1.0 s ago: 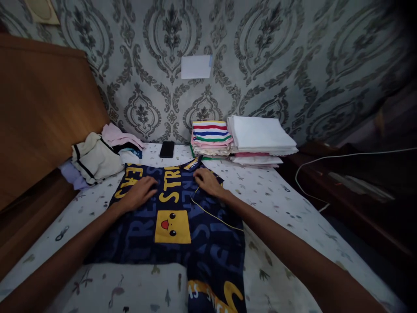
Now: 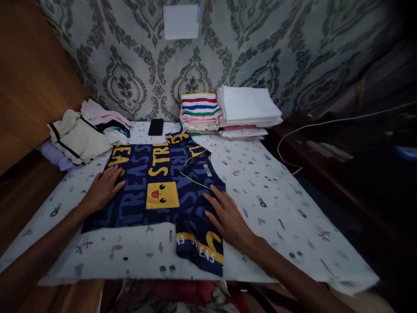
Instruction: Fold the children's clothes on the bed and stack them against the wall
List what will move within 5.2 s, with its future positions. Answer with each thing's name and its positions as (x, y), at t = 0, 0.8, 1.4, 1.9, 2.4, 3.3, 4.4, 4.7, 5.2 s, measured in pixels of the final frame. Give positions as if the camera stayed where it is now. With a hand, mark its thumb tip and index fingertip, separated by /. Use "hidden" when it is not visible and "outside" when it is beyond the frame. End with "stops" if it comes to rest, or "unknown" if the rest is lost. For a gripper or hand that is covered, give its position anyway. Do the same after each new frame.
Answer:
left hand: (123, 182)/(124, 171) (178, 256)/(187, 256) (142, 169)/(141, 160) (130, 148)/(134, 145) (119, 156)/(123, 156) (122, 165)/(128, 160) (123, 164)/(130, 159) (115, 157)/(114, 154) (125, 154)/(128, 148)
right hand: (207, 212)/(201, 195) (210, 265)/(208, 271) (184, 163)/(181, 160) (185, 141)/(185, 140) (192, 150)/(193, 148) (207, 157)/(205, 146) (192, 156)/(191, 148) (190, 158)/(193, 148) (185, 157)/(185, 146)

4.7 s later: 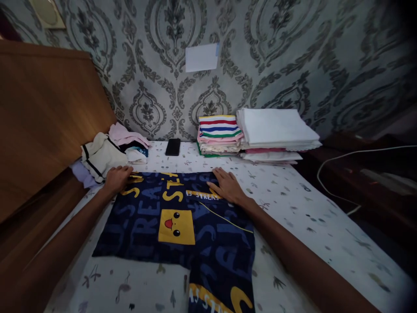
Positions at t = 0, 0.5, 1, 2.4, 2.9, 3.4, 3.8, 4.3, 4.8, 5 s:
navy shirt with yellow print: (176, 217) (176, 217) (175, 214) (174, 202) (174, 203) (174, 203) (175, 201) (170, 201) (174, 202) (175, 201)
left hand: (132, 176)/(131, 173) (142, 174)/(146, 168) (132, 181)/(128, 171) (128, 208)/(126, 202) unknown
right hand: (208, 182)/(211, 170) (203, 182)/(203, 168) (211, 195)/(208, 181) (225, 199)/(228, 198) (245, 203)/(241, 206) (235, 220)/(230, 210) (204, 212)/(203, 194) (176, 222)/(170, 211) (126, 241)/(124, 225) (109, 238)/(116, 226)

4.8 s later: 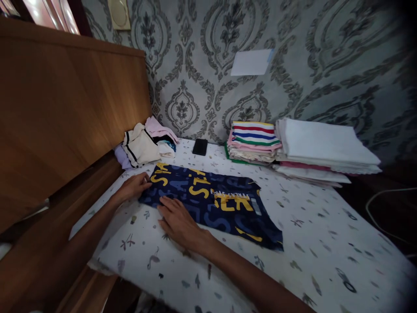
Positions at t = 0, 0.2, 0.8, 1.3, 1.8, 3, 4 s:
navy shirt with yellow print: (202, 197) (201, 196) (200, 195) (222, 200) (224, 200) (224, 200) (213, 198)
left hand: (151, 182)/(149, 181) (156, 165)/(152, 166) (162, 163)/(160, 162) (215, 176)/(210, 173) (210, 178)/(211, 177) (209, 181)/(211, 174) (189, 160)/(186, 155)
right hand: (159, 220)/(156, 207) (144, 214)/(149, 206) (153, 198)/(150, 194) (203, 211)/(206, 204) (207, 212)/(206, 203) (201, 215)/(200, 213) (185, 209)/(183, 205)

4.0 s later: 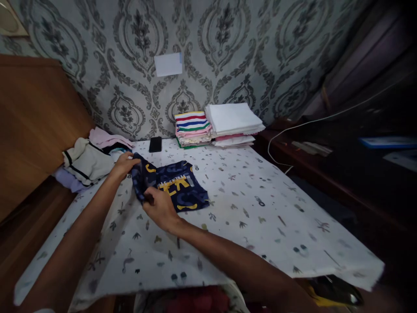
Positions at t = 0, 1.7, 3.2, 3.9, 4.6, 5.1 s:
navy shirt with yellow print: (169, 184) (183, 185) (184, 170) (195, 119) (197, 122) (194, 122)
left hand: (141, 160)/(138, 157) (185, 176)/(188, 169) (167, 170)/(165, 169) unknown
right hand: (145, 203)/(141, 201) (175, 216)/(171, 200) (195, 154)/(194, 153) (211, 111)/(212, 109) (201, 115)/(201, 113) (201, 114)/(199, 112)

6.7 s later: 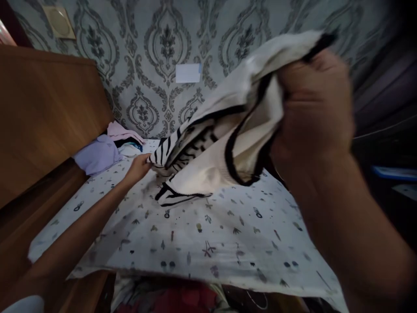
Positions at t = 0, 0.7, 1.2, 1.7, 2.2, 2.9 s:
cream top with black stripes: (222, 135) (193, 180) (189, 190) (190, 188) (182, 206) (183, 201)
left hand: (155, 164)/(155, 163) (152, 127)/(151, 125) (144, 187)/(134, 191) (144, 172)/(137, 169) (142, 181)/(137, 182) (150, 143)/(149, 143)
right hand: (262, 61)/(270, 63) (249, 147)/(248, 148) (245, 201)/(249, 202) (257, 202)/(265, 205) (241, 203)/(238, 194) (227, 158)/(224, 158)

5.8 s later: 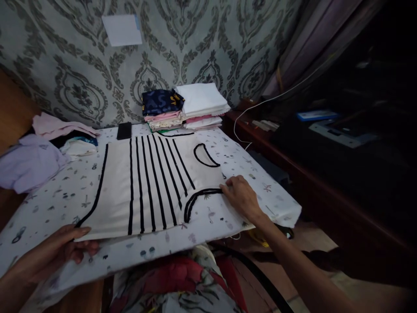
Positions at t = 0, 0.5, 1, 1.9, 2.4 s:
cream top with black stripes: (153, 181) (154, 181) (154, 170) (156, 165) (157, 164)
left hand: (95, 229)/(92, 237) (90, 235)/(86, 249) (86, 217)/(77, 226) (108, 181)/(107, 174) (104, 172)/(101, 166)
right hand: (223, 183)/(227, 185) (208, 199)/(207, 187) (186, 187)/(182, 191) (216, 165)/(219, 170) (213, 161)/(212, 155)

